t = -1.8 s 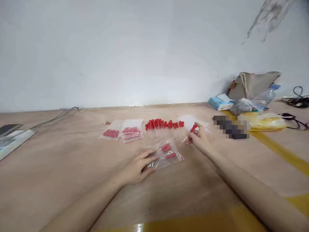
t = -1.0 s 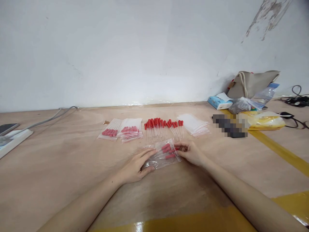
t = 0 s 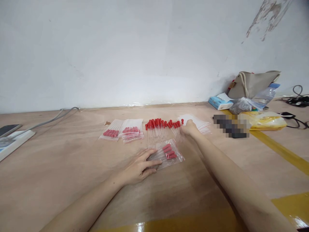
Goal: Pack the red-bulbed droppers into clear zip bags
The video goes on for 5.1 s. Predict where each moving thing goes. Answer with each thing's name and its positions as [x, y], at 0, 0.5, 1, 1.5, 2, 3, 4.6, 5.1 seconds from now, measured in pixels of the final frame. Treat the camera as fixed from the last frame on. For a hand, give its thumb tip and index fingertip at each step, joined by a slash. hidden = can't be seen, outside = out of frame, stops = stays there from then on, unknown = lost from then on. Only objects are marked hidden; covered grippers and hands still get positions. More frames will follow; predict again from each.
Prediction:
clear zip bag: [165, 155] [164, 154] [164, 154] [164, 154] [162, 155] [164, 158] [149, 160] [112, 128]
red-bulbed dropper: [183, 126] [189, 139] [185, 145] [179, 152] [171, 159] [170, 166] [140, 163] hidden
left hand: [155, 169]/[162, 163] [155, 169]/[162, 162] [155, 169]/[162, 162] [155, 169]/[161, 157] [155, 169]/[161, 155] [155, 171]/[161, 157] [147, 156]/[143, 154] [115, 126]/[114, 121]
right hand: [180, 127]/[185, 122] [186, 139]/[194, 129] [185, 141]/[191, 138] [182, 150]/[187, 148] [176, 156]/[177, 155] [177, 160]/[183, 162] [178, 154]/[180, 155] [200, 123]/[205, 122]

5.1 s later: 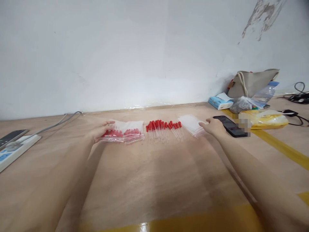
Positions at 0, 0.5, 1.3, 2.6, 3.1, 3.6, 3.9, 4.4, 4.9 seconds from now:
clear zip bag: [193, 124] [193, 123] [167, 162] [166, 160] stops
red-bulbed dropper: hidden [181, 129] [181, 129] [183, 144] [171, 154] [167, 156] stops
red-bulbed dropper: hidden hidden hidden [179, 131] [179, 131] [179, 131] [179, 131] [178, 129] [189, 135]
left hand: [116, 129]/[116, 124] [116, 130]/[115, 126] [159, 174]/[165, 165] [158, 173]/[164, 160] [158, 172]/[166, 161] [156, 169]/[162, 164] [156, 170]/[163, 163] [156, 170]/[162, 155] [156, 170]/[163, 158]
right hand: [200, 123]/[205, 122] [205, 119]/[206, 116] [177, 134]/[178, 134] [184, 142]/[190, 137] [177, 154]/[178, 151] [176, 155]/[174, 155] [180, 141]/[179, 141] [177, 129]/[178, 125] [185, 127]/[186, 128]

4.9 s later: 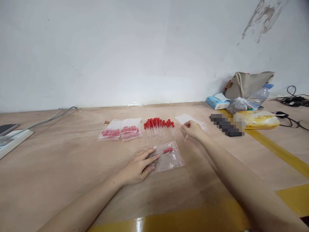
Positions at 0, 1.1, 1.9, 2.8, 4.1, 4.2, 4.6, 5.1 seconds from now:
red-bulbed dropper: [187, 133] [186, 138] [173, 150] [163, 153] stops
red-bulbed dropper: hidden [175, 130] [175, 130] [175, 128] [176, 152] [176, 152] [167, 158] [164, 155]
left hand: [153, 167]/[160, 156] [153, 167]/[160, 157] [153, 167]/[161, 156] [153, 167]/[161, 159] [153, 167]/[161, 158] [153, 167]/[161, 156] [154, 167]/[161, 156] [153, 167]/[161, 163]
right hand: [183, 126]/[184, 127] [185, 136]/[191, 126] [178, 149]/[177, 146] [176, 131]/[178, 128] [181, 147]/[183, 144] [181, 150]/[183, 147] [178, 152]/[175, 148] [173, 126]/[175, 124]

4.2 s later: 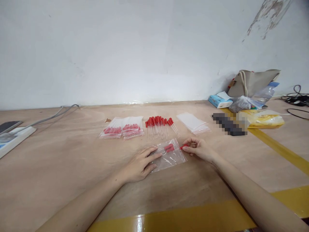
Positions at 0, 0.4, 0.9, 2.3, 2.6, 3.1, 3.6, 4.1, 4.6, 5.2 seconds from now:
red-bulbed dropper: [178, 150] [169, 156] [166, 153] stops
red-bulbed dropper: hidden [174, 127] [174, 127] [184, 142] [177, 151] [168, 155] stops
red-bulbed dropper: hidden hidden hidden hidden hidden [173, 128] [173, 127] [188, 134] [186, 147] [180, 154]
left hand: [155, 165]/[162, 155] [155, 165]/[162, 154] [155, 165]/[162, 161] [154, 164]/[162, 157] [154, 164]/[162, 155] [154, 164]/[163, 156] [155, 165]/[163, 159] [155, 164]/[162, 152] [155, 164]/[160, 150] [156, 167]/[159, 148]
right hand: [182, 148]/[184, 146] [179, 150]/[176, 146] [174, 124]/[177, 122] [184, 140]/[189, 135] [182, 149]/[182, 146] [182, 145]/[179, 142] [172, 129]/[173, 128] [186, 133]/[189, 122] [186, 146]/[191, 141] [185, 154]/[185, 150]

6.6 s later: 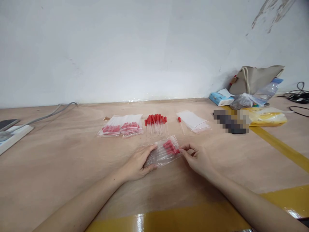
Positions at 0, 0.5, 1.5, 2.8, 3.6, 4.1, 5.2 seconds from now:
clear zip bag: [164, 152] [164, 153] [183, 134] [173, 124] stops
clear zip bag: hidden hidden [193, 118] [192, 121] [160, 152] stops
left hand: [156, 165]/[158, 147] [156, 167]/[161, 151] [155, 166]/[160, 149] [156, 168]/[161, 155] [147, 162]/[152, 152] [154, 166]/[159, 154] [155, 166]/[159, 155]
right hand: [180, 149]/[180, 151] [179, 151]/[179, 149] [195, 130]/[192, 129] [200, 124]/[205, 124] [169, 139]/[168, 133] [186, 132]/[189, 129] [186, 129]/[190, 122]

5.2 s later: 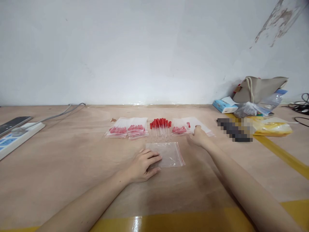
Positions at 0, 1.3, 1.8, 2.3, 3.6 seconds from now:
red-bulbed dropper: [190, 129] [184, 145] [174, 152] [171, 155] [166, 156]
left hand: [160, 169]/[164, 158] [160, 167]/[162, 153] [159, 165]/[162, 153] [159, 164]/[162, 153] [157, 164]/[161, 149]
right hand: [190, 134]/[195, 128] [180, 144]/[188, 141] [180, 150]/[181, 148] [174, 154]/[176, 153] [177, 152]/[170, 152]

